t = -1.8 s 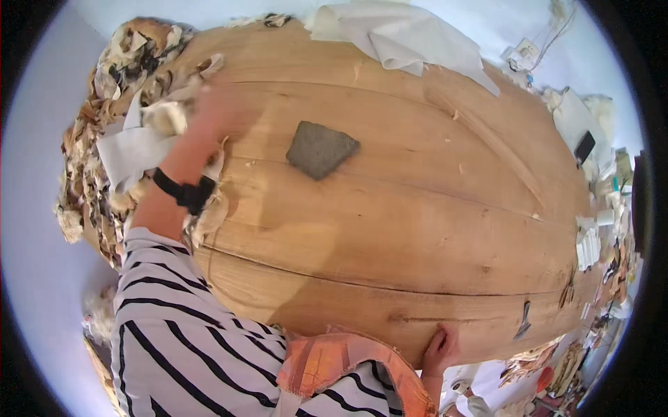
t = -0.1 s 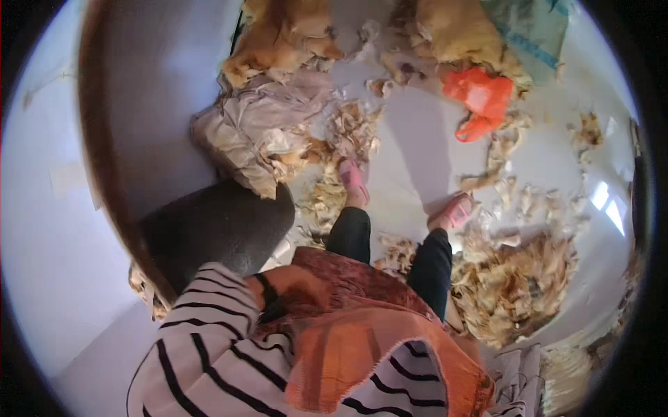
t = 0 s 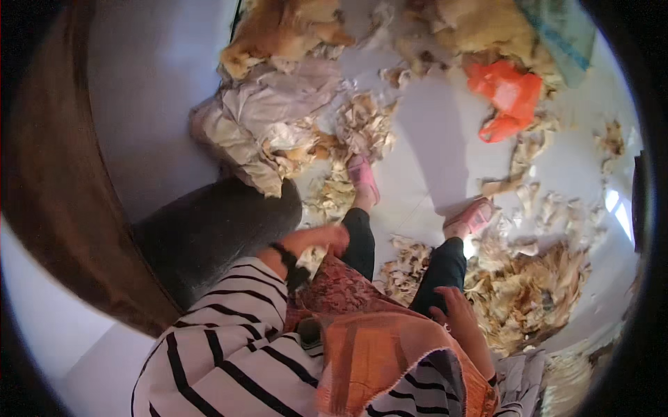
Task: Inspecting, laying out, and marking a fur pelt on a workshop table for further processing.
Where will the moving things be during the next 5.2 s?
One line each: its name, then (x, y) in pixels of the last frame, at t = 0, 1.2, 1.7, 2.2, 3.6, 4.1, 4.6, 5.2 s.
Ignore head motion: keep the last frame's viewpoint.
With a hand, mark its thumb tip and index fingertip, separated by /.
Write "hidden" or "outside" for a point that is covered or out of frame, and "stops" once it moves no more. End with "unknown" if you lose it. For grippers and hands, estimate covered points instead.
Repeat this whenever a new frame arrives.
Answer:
pinkish-gray cloth: (263, 115) (272, 110) (271, 100) (292, 55) (292, 55) (292, 55) (292, 55) hidden
large reddish-brown fur pelt: hidden hidden hidden hidden (280, 126) (353, 185) (556, 318) (83, 230)
left hand: (343, 243)/(344, 245) (202, 115)/(198, 110) (228, 111)/(224, 111) (223, 104)/(226, 101) (259, 150)/(248, 155) (336, 209)/(335, 202) (422, 389)/(454, 324) (109, 285)/(107, 263)
right hand: (436, 310)/(440, 294) (455, 211)/(473, 198) (478, 207)/(468, 186) (456, 217)/(473, 200) (476, 226)/(490, 211) (470, 230)/(487, 213) (499, 224)/(508, 195) (275, 375)/(253, 344)

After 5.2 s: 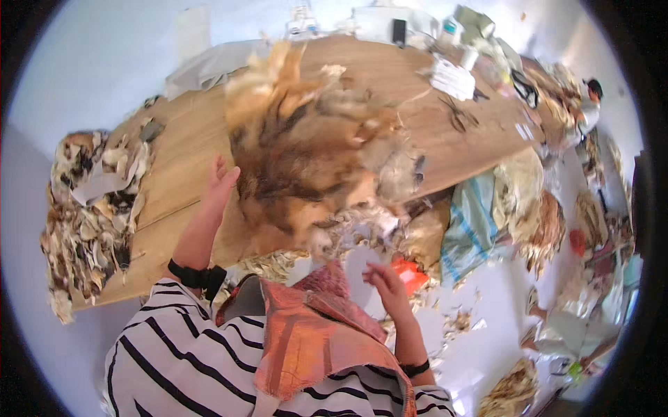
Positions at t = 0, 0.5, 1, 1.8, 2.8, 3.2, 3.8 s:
large reddish-brown fur pelt: (313, 156) (296, 144) (241, 191) (214, 240) hidden hidden hidden
tan fur pelt with black stripe: hidden hidden (296, 135) (276, 134) (226, 179) (257, 197) (264, 214)
left hand: (239, 167)/(232, 152) (306, 178)/(308, 169) (151, 287)/(153, 281) (206, 285)/(206, 272) (146, 249)/(155, 236) (160, 242)/(167, 242) (125, 249)/(131, 243)
right hand: (375, 276)/(372, 264) (380, 255)/(373, 249) (379, 165)/(381, 155) (239, 175)/(234, 165) (162, 225)/(159, 222) (357, 171)/(363, 148) (381, 133)/(377, 128)

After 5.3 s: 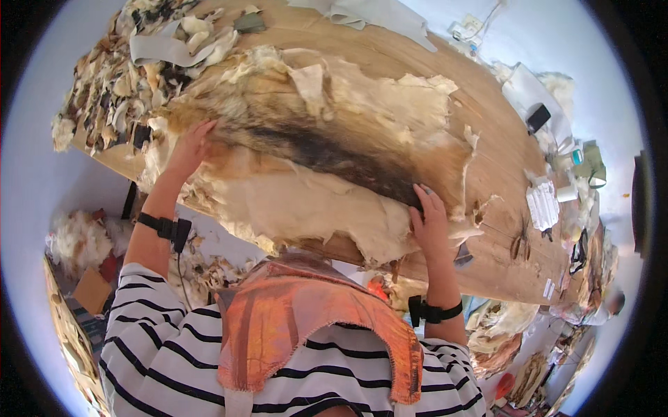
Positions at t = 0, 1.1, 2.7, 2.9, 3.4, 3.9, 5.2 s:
tan fur pelt with black stripe: (318, 146) (286, 106) (335, 22) (308, 63) (315, 163) (304, 163) (381, 139)
left hand: (210, 145)/(216, 121) (150, 77)/(152, 78) (121, 34)/(132, 21) (110, 93)/(126, 81) (258, 187)/(263, 171) (243, 195)/(245, 186) (165, 85)/(167, 85)
right hand: (414, 210)/(418, 189) (529, 178)/(532, 171) (579, 139)/(580, 124) (551, 219)/(551, 202) (394, 164)/(389, 150) (282, 183)/(275, 171) (516, 157)/(515, 155)

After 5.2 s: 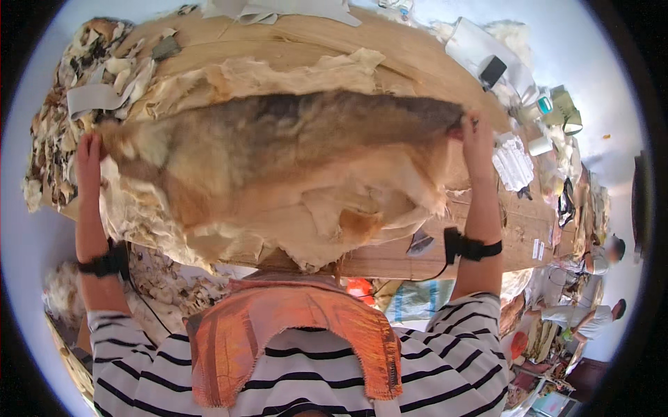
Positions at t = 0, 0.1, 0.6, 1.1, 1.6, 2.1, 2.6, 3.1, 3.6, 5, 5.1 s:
tan fur pelt with black stripe: (287, 136) (282, 106) (276, 168) (269, 174) (289, 157) (353, 152) (350, 163) (355, 141) (437, 47) (441, 65) (441, 65)
cream-backed fur pelt: (292, 219) (292, 219) (292, 219) (292, 219) (292, 219) (292, 219) (292, 219) (292, 219) (255, 139) (282, 25) (300, 7)
left hand: (93, 135)/(96, 134) (81, 104)/(84, 104) (118, 204)/(121, 202) (138, 189)/(142, 186) (171, 75)/(186, 54) (287, 196)/(308, 159) (267, 183)/(260, 152) (283, 169)/(292, 155) (171, 186)/(160, 168) (74, 81)/(77, 68) (65, 67)/(69, 50)
right hand: (464, 117)/(464, 115) (491, 93)/(493, 92) (426, 208)/(428, 197) (352, 189)/(361, 160) (384, 189)/(401, 166) (395, 178)/(407, 155) (408, 205)/(404, 190) (410, 144)/(394, 112) (418, 102)/(415, 85) (446, 17)/(452, 3) (452, 8)/outside

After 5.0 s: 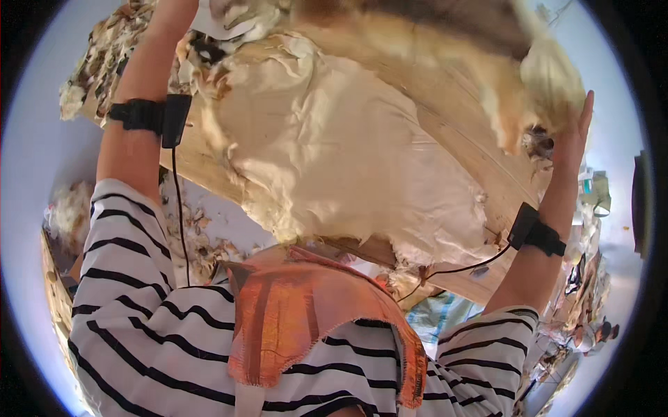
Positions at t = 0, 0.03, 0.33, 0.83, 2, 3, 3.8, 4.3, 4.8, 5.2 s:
large reddish-brown fur pelt: (339, 151) (339, 151) (343, 162) (373, 177) (407, 162) (376, 147) (394, 179) (363, 166) (366, 170) (373, 164)
cream-backed fur pelt: (417, 36) (439, 30) (393, 27) (381, 39) stops
left hand: outside outside (205, 133)/(193, 128) (203, 144)/(210, 142) (119, 73)/(142, 54) (225, 130)/(220, 123) (333, 153)/(337, 126) (230, 141)/(215, 122) (222, 129)/(209, 131) (238, 166)/(237, 174)
right hand: (560, 107)/(564, 94) (567, 104)/(574, 92) (478, 222)/(485, 215) (488, 247)/(494, 246) (534, 260)/(537, 238) (475, 248)/(478, 247) (468, 199)/(477, 183) unknown

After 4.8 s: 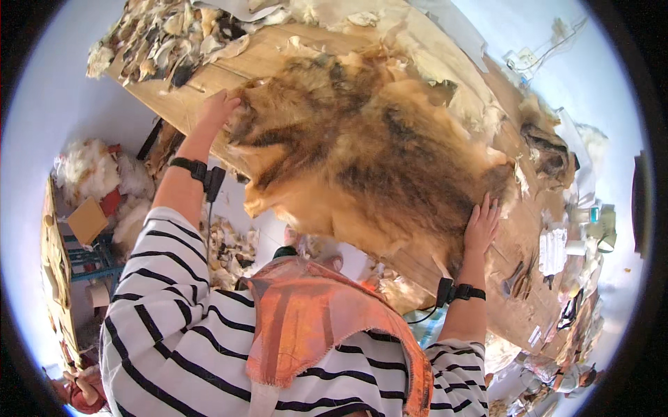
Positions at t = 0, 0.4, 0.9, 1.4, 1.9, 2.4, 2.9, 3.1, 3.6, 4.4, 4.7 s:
large reddish-brown fur pelt: (365, 156) (374, 153) (370, 156) (372, 158) (377, 163) (388, 171) (377, 172) (377, 169) (386, 172) (338, 136) (319, 124)
metal scissors: (524, 281) (524, 281) (524, 281) (524, 281) (524, 281) (524, 281) (526, 270) (520, 272) (544, 262) (242, 123) (239, 117)
left hand: (237, 100)/(225, 101) (242, 132)/(241, 141) (240, 127)/(238, 128) (233, 100)/(240, 103) (234, 85)/(230, 78) (237, 84)/(240, 81) (225, 92)/(235, 82) (222, 99)/(233, 88) (238, 97)/(241, 94) (247, 92)/(246, 84) (244, 93)/(242, 85)

